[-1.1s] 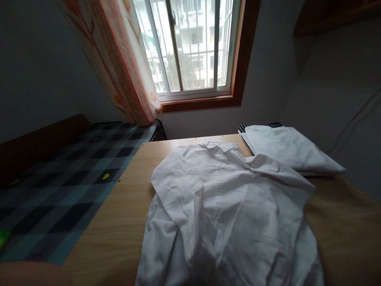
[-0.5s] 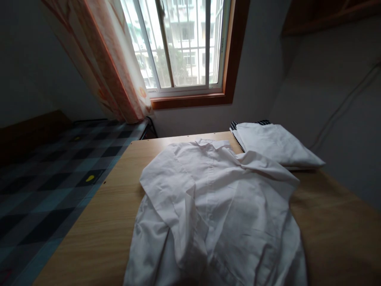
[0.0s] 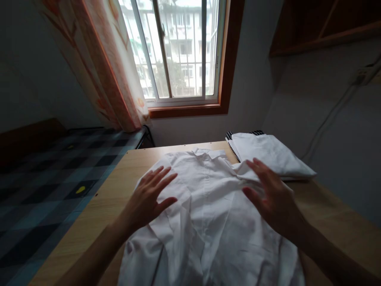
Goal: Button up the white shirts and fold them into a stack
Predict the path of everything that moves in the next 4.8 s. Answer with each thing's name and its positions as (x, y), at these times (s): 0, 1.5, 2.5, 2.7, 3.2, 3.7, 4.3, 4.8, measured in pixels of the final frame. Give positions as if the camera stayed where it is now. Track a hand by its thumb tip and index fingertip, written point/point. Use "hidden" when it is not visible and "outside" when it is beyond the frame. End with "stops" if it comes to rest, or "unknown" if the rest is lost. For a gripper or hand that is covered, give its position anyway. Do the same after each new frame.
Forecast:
white button-up shirt: (208, 216) (205, 204) (206, 205) (206, 206) (206, 205) (206, 206) (206, 209) (209, 216)
left hand: (174, 200)/(176, 181) (193, 161)/(195, 157) (199, 162)/(198, 164) (200, 164)/(199, 165) (200, 164)/(200, 165) (200, 164)/(201, 163) (182, 158)/(181, 158) (198, 180)/(200, 179)
right hand: (238, 188)/(240, 168) (198, 158)/(199, 157) (201, 164)/(200, 164) (201, 164)/(200, 165) (201, 164)/(201, 166) (202, 163)/(202, 166) (211, 156)/(211, 158) (204, 180)/(202, 180)

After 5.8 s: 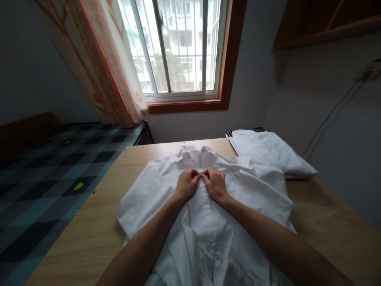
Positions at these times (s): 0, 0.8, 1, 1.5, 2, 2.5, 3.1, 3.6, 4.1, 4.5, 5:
white button-up shirt: (207, 214) (207, 218) (202, 215) (200, 208) (202, 206) (205, 209) (207, 207) (207, 205) (208, 206) (208, 207) (207, 211)
left hand: (200, 176)/(200, 179) (194, 173)/(195, 173) (186, 166)/(187, 166) (196, 192)/(190, 173) (136, 196)/(152, 187) (177, 175)/(180, 170) (200, 178)/(199, 179) (202, 178)/(200, 181) (201, 177)/(203, 177) (201, 179)/(203, 178) (188, 171)/(191, 172)
right hand: (203, 175)/(203, 176) (197, 190)/(200, 178) (210, 193)/(214, 177) (243, 179)/(239, 181) (283, 141)/(277, 140) (218, 166)/(215, 164) (202, 178)/(202, 180) (203, 177)/(203, 180) (204, 177)/(202, 180) (203, 178)/(203, 182) (211, 171)/(210, 171)

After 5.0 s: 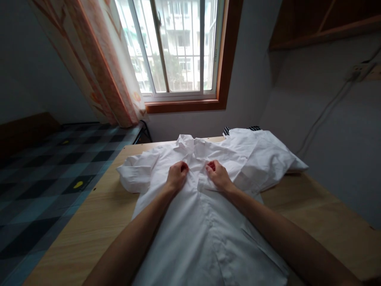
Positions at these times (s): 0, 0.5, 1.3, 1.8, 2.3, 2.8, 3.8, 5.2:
white button-up shirt: (204, 205) (211, 207) (204, 202) (204, 199) (205, 201) (204, 199) (201, 199) (201, 196)
left hand: (186, 168)/(189, 168) (206, 203)/(199, 193) (200, 188)/(197, 192) (201, 188)/(199, 191) (203, 186)/(204, 186) (193, 181)/(194, 182) (199, 197)/(198, 201) (203, 197)/(205, 196)
right hand: (208, 168)/(208, 168) (216, 184)/(214, 184) (202, 188)/(202, 188) (204, 187)/(204, 189) (205, 185)/(204, 187) (211, 178)/(211, 181) (204, 198)/(203, 198) (206, 194)/(203, 198)

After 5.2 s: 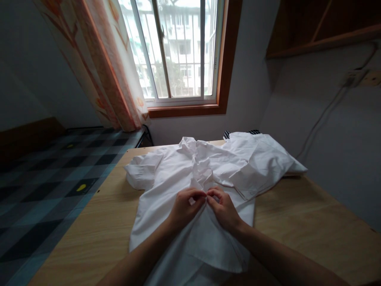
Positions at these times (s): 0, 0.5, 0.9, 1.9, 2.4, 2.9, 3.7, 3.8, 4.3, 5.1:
white button-up shirt: (202, 197) (202, 196) (203, 203) (184, 204) (193, 202) (123, 136) (132, 157) (131, 159) (127, 165) (127, 165)
white button-up shirt: (297, 166) (297, 166) (297, 166) (297, 166) (297, 166) (297, 166) (297, 166) (297, 166) (261, 153) (240, 175)
left hand: (204, 198)/(207, 198) (190, 191)/(188, 183) unknown
right hand: (207, 196)/(205, 199) (223, 186)/(221, 190) (287, 172)/(290, 169) (191, 200)/(186, 204) unknown

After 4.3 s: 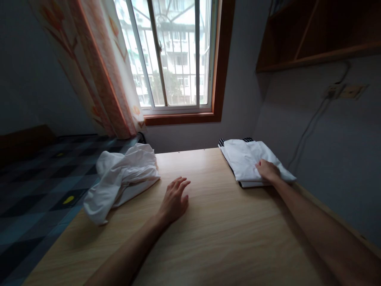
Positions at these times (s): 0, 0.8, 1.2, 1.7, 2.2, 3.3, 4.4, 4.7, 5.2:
white button-up shirt: (255, 161) (234, 186) (223, 210) (199, 221) (188, 223) (199, 210) (191, 214) (190, 207) (197, 207)
left hand: (184, 194)/(190, 182) (195, 186)/(194, 181) (179, 247)/(184, 245) outside outside (195, 187)/(186, 186) (174, 229)/(176, 229) (158, 199)/(157, 203) unknown
right hand: (257, 164)/(259, 167) (210, 248)/(216, 252) (244, 185)/(251, 174) (192, 193)/(195, 175) (200, 171)/(198, 171) (231, 207)/(214, 197) (231, 209)/(225, 213) (267, 196)/(266, 200) (294, 206)/(294, 208)

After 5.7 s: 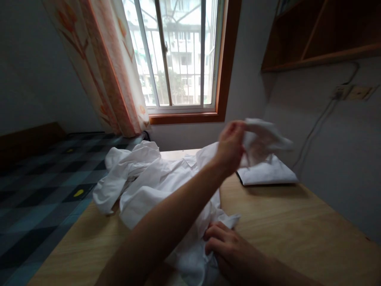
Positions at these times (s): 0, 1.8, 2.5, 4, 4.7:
white button-up shirt: (182, 205) (214, 207) (206, 207) stops
left hand: (232, 123)/(244, 125) (193, 206)/(191, 202) (119, 156)/(113, 163) (199, 170)/(200, 171) (205, 166)/(203, 169)
right hand: (220, 259)/(205, 262) (210, 174)/(210, 165) (206, 193)/(205, 181) (202, 168)/(201, 168) (204, 165)/(204, 165)

